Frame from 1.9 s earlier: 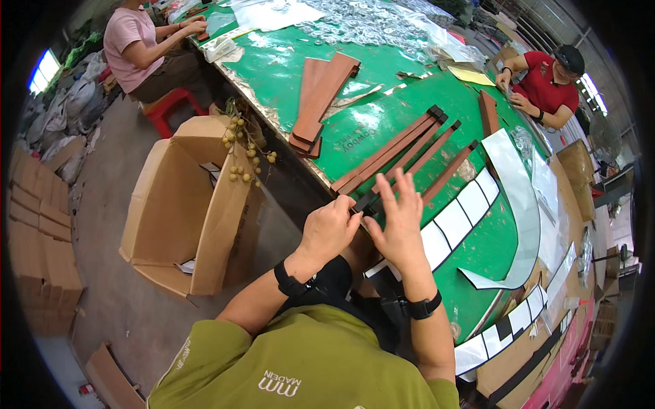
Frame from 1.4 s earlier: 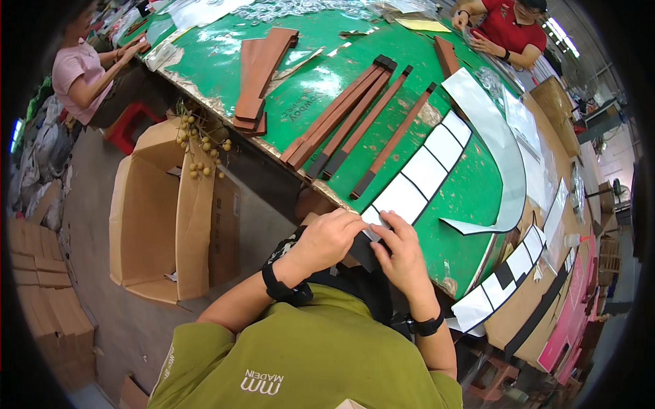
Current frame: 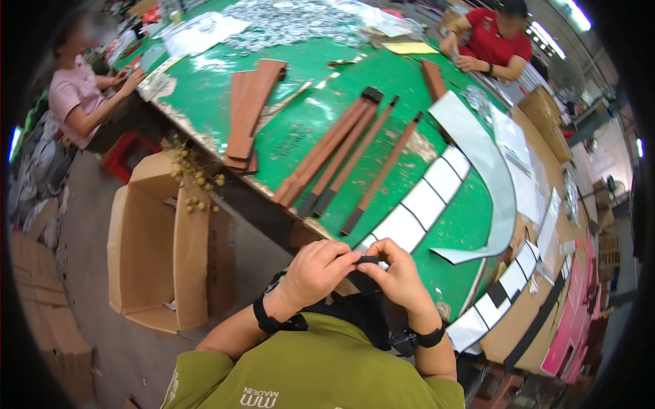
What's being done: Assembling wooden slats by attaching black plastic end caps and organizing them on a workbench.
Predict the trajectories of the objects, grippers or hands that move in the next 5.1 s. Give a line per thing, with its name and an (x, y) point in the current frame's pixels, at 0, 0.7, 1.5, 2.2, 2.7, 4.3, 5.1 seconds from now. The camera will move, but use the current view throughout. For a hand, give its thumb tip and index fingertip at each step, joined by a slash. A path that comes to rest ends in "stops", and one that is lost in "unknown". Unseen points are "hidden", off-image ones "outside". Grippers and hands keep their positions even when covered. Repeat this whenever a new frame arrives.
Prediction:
brown wooden slat with black ends: (339, 158) (353, 151) (360, 154) stops
brown wooden slat with black ends: (356, 156) (365, 150) (381, 164) stops
black adhesive end pad: (368, 260) (297, 219) (301, 202) (301, 201) (299, 206) (304, 200) (304, 200)
left hand: (350, 266)/(357, 252) (298, 232)/(293, 220) (299, 213)/(291, 203) (301, 212)/(293, 203) (301, 218)/(292, 210) (390, 283)/(389, 273) (393, 276)/(396, 259)
right hand: (360, 267)/(369, 254) (310, 222)/(315, 182) (315, 216)/(321, 172) (314, 216)/(311, 174) (316, 216)/(301, 186) (399, 275)/(402, 263) (403, 274)/(406, 273)

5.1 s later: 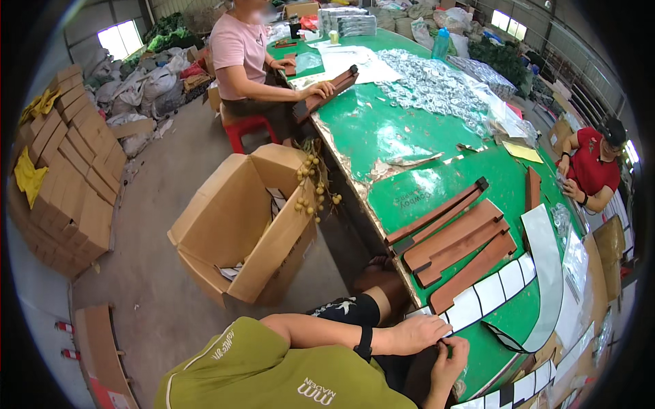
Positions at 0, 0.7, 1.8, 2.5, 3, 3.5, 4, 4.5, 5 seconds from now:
black adhesive end pad: (443, 343) (452, 324) (387, 231) (401, 233) (401, 237) stops
left hand: (436, 343)/(446, 330) (443, 332)/(447, 320) (386, 242)/(382, 234) (395, 242)/(391, 234) (397, 242)/(393, 236) (394, 252)/(387, 244) (385, 241)/(381, 227) (309, 136)/(310, 126) (312, 113)/(311, 109)
right hand: (443, 346)/(447, 345) (452, 326)/(462, 316) (407, 268)/(432, 230) (399, 266)/(418, 229) (401, 263)/(406, 229) (402, 267)/(406, 232) (403, 270)/(407, 233) (397, 275)/(407, 237) (398, 283)/(410, 245)

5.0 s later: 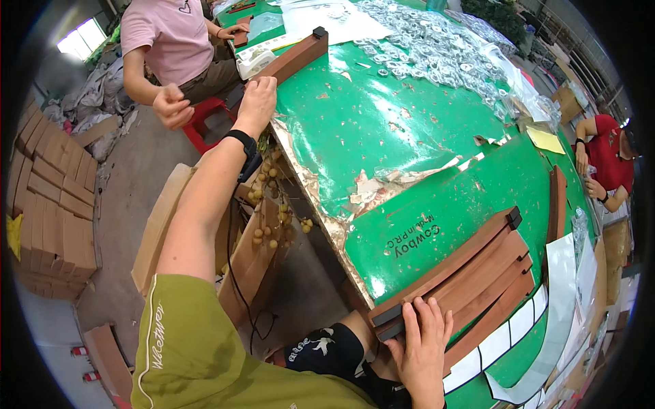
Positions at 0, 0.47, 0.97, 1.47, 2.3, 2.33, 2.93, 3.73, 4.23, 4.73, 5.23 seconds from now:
brown wooden slat with black ends: (468, 281) (468, 281) (468, 281) (468, 281) (468, 281) (468, 281) (468, 281) (468, 281) (461, 275) (467, 267) (462, 264)
small dark pad with pale backing: hidden hidden hidden hidden (208, 132) (207, 132) (192, 132) hidden hidden hidden hidden
left hand: (269, 95)/(267, 89) (266, 91)/(266, 88) (264, 87)/(263, 86) (270, 96)/(270, 93) (198, 131)/(205, 132) (198, 131)/(204, 132) (190, 133)/(196, 133) (383, 324)/(396, 283) (409, 347)/(441, 335) (415, 326)/(425, 319) (409, 298)/(430, 287)
right hand: (389, 344)/(406, 306) (392, 343)/(403, 307) (394, 341)/(404, 306) (395, 340)/(406, 307) (402, 340)/(430, 307) (403, 340)/(432, 307) (407, 349)/(435, 317) (424, 369)/(466, 353) (416, 358)/(460, 344) (431, 363)/(453, 353) (457, 355)/(468, 334)

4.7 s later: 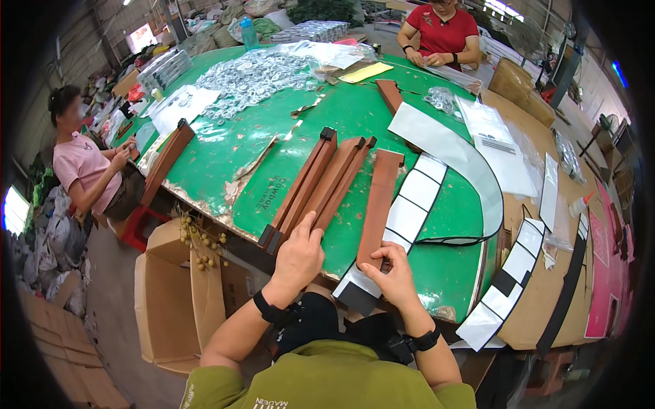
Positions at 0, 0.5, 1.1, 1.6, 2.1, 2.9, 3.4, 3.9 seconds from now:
brown wooden slat with black ends: (298, 186) (298, 186) (300, 178) (302, 218) (297, 223) (298, 222) (299, 215) (293, 221)
brown wooden slat with black ends: (307, 190) (307, 190) (307, 183) (306, 224) (303, 229) (303, 229) (304, 225) (296, 230)
brown wooden slat with black ends: (325, 187) (318, 188) (314, 187) (311, 232) (311, 237) (312, 237) (310, 234) (300, 240)
brown wooden slat with black ends: (341, 191) (327, 192) (320, 191) (313, 238) (312, 242) (312, 242) (312, 240) (304, 243)
brown wooden slat with black ends: (380, 208) (380, 210) (385, 207) (399, 203) stops
left hand: (320, 248)/(318, 237) (292, 230)/(296, 212) (305, 210)/(283, 176) (292, 256)/(286, 216) (310, 258)/(288, 218) (313, 253)/(286, 217) (312, 252)/(279, 211) (347, 205)/(341, 190)
right hand: (362, 268)/(374, 249) (371, 246)/(378, 230) (381, 252)/(390, 230) (389, 249)/(402, 224) (365, 209)/(380, 185) (359, 198)/(372, 187) (356, 200)/(369, 186) (356, 205)/(372, 181)

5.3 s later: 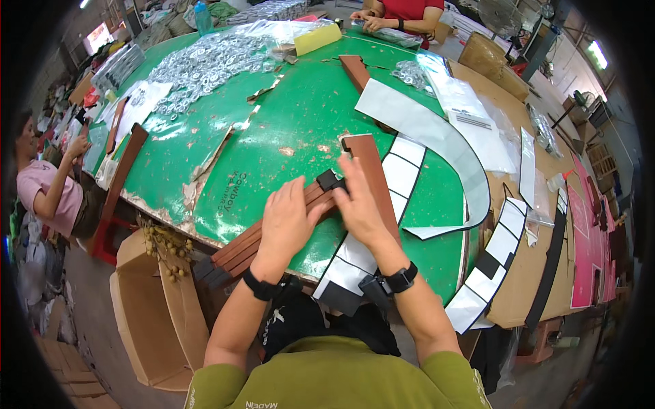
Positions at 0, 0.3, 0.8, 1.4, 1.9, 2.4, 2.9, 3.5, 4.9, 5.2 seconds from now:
brown wooden slat with black ends: (266, 223) (268, 217) (262, 220) (262, 212) (258, 214) (258, 215) (258, 213) (261, 210) (260, 211) (268, 220)
left hand: (318, 206)/(302, 181) (313, 225)/(284, 191) (311, 225)/(283, 190) (315, 219)/(277, 184) (305, 208)/(276, 185) (304, 208)/(277, 183) (316, 202)/(309, 180) (331, 196)/(323, 192) (271, 203)/(258, 204) (296, 226)/(270, 212)
right hand: (331, 193)/(330, 164) (351, 181)/(350, 162) (343, 191)/(339, 173) (349, 194)/(356, 171) (342, 190)/(346, 179) (344, 188)/(349, 181) (344, 191)/(355, 172) (341, 194)/(345, 178) (383, 234)/(403, 210) (382, 234)/(400, 209)

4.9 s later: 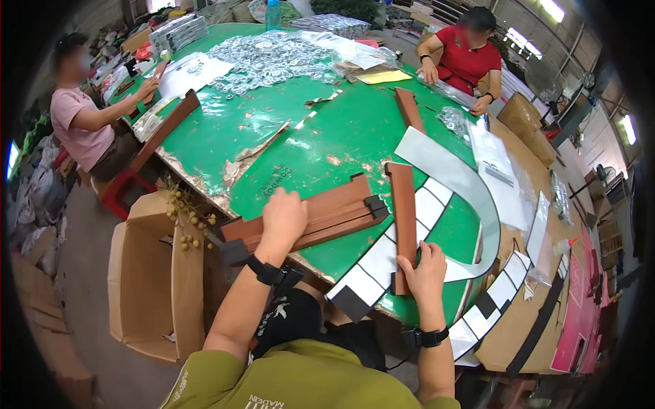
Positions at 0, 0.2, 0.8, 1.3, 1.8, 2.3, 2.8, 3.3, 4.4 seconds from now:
brown wooden slat with black ends: (299, 209) (307, 218) (300, 217) (297, 221) (298, 220) (302, 215) (325, 190) (325, 187) (320, 187)
brown wooden slat with black ends: (305, 219) (309, 223) (303, 223) (299, 226) (301, 225) (305, 221) (327, 196) stops
brown wooden slat with black ends: (309, 227) (311, 229) (306, 230) (301, 232) (303, 230) (307, 228) (329, 201) stops
brown wooden slat with black ends: (312, 236) (313, 236) (309, 237) (304, 239) (306, 237) (309, 234) (332, 209) (335, 206) (329, 206)
brown wooden slat with black ends: (404, 225) (407, 227) (410, 222) (391, 231) (389, 231) (400, 225) (382, 219) (322, 246) (279, 229)
left hand: (309, 205)/(296, 203) (328, 231)/(308, 212) (328, 239)/(302, 203) (329, 242)/(306, 202) (330, 239)/(309, 200) (332, 236)/(311, 197) (355, 210)/(338, 173) (283, 246)/(252, 207) (286, 239)/(265, 213)
right hand: (401, 259)/(423, 242) (400, 259)/(422, 240) (427, 251)/(417, 241) (412, 273)/(421, 244) (406, 277)/(415, 244) (411, 271)/(425, 238) (395, 279)/(417, 239) (347, 300)/(362, 258) (328, 300)/(332, 257)

